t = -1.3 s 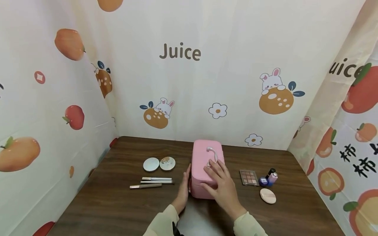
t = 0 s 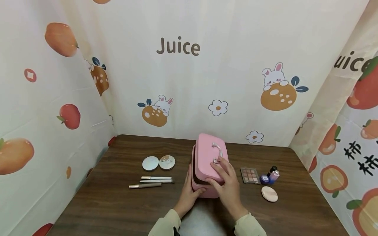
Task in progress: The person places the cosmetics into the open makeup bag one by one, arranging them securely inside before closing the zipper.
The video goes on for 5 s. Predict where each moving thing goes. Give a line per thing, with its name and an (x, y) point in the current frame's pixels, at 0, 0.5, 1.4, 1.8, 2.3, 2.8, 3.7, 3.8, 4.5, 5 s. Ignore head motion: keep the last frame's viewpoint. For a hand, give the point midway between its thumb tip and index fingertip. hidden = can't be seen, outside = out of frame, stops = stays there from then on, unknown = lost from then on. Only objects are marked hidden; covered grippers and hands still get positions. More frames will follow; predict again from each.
pink makeup bag: (209, 167) (211, 166) (215, 168) (218, 168) (220, 168) stops
right hand: (209, 174) (217, 170) (241, 165) (249, 166) (252, 170) (256, 175) (257, 179) stops

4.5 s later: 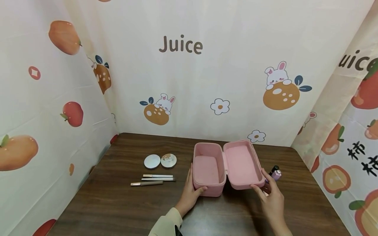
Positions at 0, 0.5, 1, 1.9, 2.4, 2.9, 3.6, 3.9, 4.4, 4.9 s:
round patterned compact: (169, 161) (169, 161) (170, 160) (171, 156) (187, 147) (206, 149) (213, 160) (212, 162) (210, 163) (210, 164)
left hand: (200, 176) (186, 168) (169, 158) (170, 157) (188, 148) (206, 151) (211, 166) (210, 168) (205, 168) (204, 168)

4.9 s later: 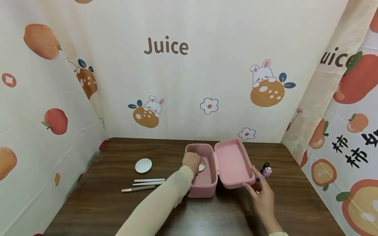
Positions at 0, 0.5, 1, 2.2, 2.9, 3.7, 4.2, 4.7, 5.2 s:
round plain white compact: (144, 166) (144, 166) (144, 166) (145, 163) (144, 164) (146, 160) (151, 158) (160, 155) (169, 153)
left hand: (196, 169) (197, 169) (200, 169) (150, 157) (144, 165) (147, 160) (152, 159) (162, 155) (171, 153)

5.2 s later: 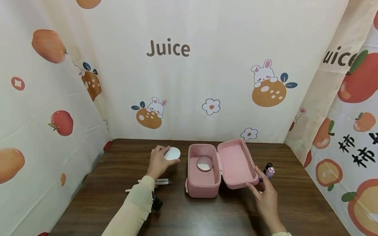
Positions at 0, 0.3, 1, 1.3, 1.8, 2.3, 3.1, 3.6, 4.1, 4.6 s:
round plain white compact: (172, 154) (178, 152) (200, 150) (205, 150) (207, 154) (208, 157) (208, 160) stops
left hand: (174, 154) (180, 151) (202, 150) (207, 151) (209, 155) (209, 162) (209, 165) stops

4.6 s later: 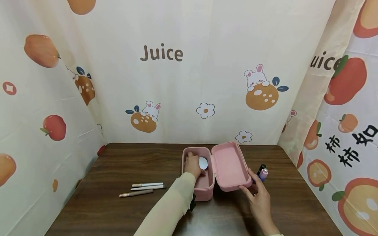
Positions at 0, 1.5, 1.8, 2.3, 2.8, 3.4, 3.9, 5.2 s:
thin white makeup brush: (148, 187) (148, 187) (152, 186) (152, 186) (153, 185) (155, 187) (157, 179) (186, 165)
left hand: (203, 168) (154, 184) (156, 188) (156, 190) (156, 190) (156, 190) (160, 182) (191, 152)

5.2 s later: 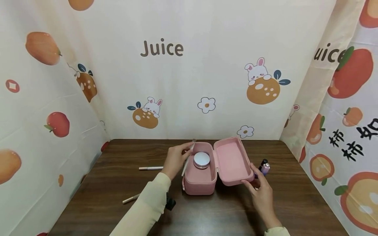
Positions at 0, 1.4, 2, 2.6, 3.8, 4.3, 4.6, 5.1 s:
thin white makeup brush: (188, 161) hidden hidden hidden (192, 170) stops
white cosmetic pencil with gold tip: (152, 168) (152, 168) (152, 168) (152, 168) (165, 150) stops
left hand: (193, 147) (194, 160) (193, 159) (195, 161) (162, 151) (162, 156) stops

